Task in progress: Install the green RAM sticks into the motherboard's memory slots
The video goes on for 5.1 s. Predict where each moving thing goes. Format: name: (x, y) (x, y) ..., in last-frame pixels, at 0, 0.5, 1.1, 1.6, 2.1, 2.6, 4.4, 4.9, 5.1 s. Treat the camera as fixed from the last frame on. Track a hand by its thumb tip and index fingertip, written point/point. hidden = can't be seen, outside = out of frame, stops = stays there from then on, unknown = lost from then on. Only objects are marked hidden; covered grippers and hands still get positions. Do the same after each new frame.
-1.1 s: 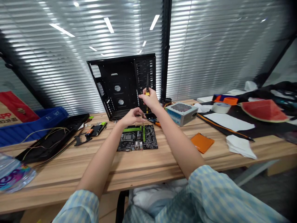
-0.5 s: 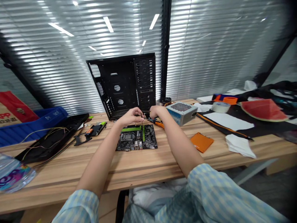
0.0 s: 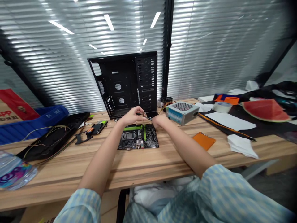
green RAM stick: (144, 118) (144, 120) (135, 115) (138, 124) (138, 128) (137, 130) (130, 128) stops
yellow-and-black pliers: hidden (167, 124) (168, 123) (175, 125) (161, 130) (173, 143) (173, 139) (170, 135) (168, 134)
left hand: (147, 120)/(144, 114) (149, 122)/(145, 116) (135, 120)/(136, 114) (134, 129)/(139, 124) (135, 131)/(138, 127) (134, 133)/(140, 128) unknown
right hand: (156, 128)/(154, 125) (156, 126)/(154, 126) (157, 126)/(155, 126) (161, 126)/(159, 123) (158, 131)/(157, 126) (170, 140)/(168, 135) (167, 135)/(167, 131) (163, 134)/(163, 128) (159, 131)/(158, 126)

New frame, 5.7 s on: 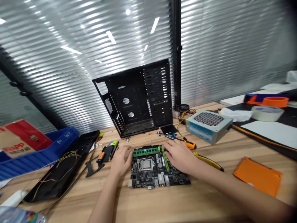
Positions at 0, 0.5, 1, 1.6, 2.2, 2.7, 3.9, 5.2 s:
green RAM stick: (146, 151) (147, 152) (145, 148) (145, 147) (146, 147) (148, 149) (147, 161) (147, 165)
left hand: (131, 153)/(132, 150) (138, 156)/(137, 149) (133, 152)/(133, 145) (134, 150)/(133, 142) (131, 153)/(134, 140) (134, 153)/(137, 145) (134, 165)/(138, 158) (133, 150)/(132, 155)
right hand: (167, 151)/(164, 151) (164, 154)/(160, 153) (164, 152)/(159, 147) (165, 153)/(156, 143) (168, 157)/(157, 143) unknown

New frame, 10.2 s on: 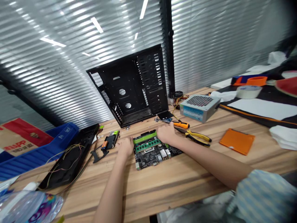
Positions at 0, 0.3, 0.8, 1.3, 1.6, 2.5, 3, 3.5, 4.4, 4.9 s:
green RAM stick: (148, 146) (148, 146) (149, 145) (148, 144) (147, 144) (144, 133) stops
left hand: (132, 137)/(132, 142) (132, 136)/(131, 142) (138, 142)/(136, 140) (139, 149)/(138, 146) (134, 146)/(135, 147) (131, 136)/(132, 137) stops
right hand: (159, 131)/(161, 133) (157, 128)/(160, 130) (159, 142)/(157, 138) (159, 145)/(158, 141) (159, 145)/(158, 138) (157, 128)/(157, 130) stops

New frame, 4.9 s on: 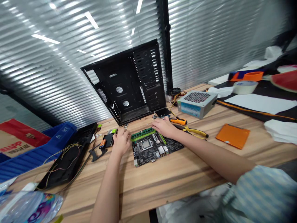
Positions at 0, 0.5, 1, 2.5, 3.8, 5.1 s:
left hand: (130, 136)/(131, 137) (130, 136)/(131, 137) (130, 136)/(131, 137) (130, 137)/(132, 138) (133, 134)/(133, 135) (133, 136)/(136, 133)
right hand: (153, 127)/(154, 128) (153, 127)/(154, 128) (153, 127)/(154, 128) (157, 128)/(152, 129) (158, 128)/(153, 130) (159, 133)/(146, 129)

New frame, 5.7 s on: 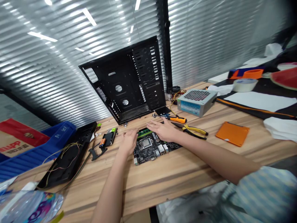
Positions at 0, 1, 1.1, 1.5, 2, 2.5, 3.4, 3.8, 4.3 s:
left hand: (137, 134)/(139, 130) (136, 139)/(143, 130) (136, 139)/(143, 130) (137, 136)/(141, 131) (135, 135)/(136, 134) (130, 136)/(132, 134) (132, 136)/(133, 136) stops
right hand: (158, 132)/(146, 128) (158, 133)/(147, 129) (157, 133)/(147, 129) (153, 129)/(149, 130) (156, 125)/(156, 126) (156, 124)/(154, 127) (158, 123)/(158, 125) stops

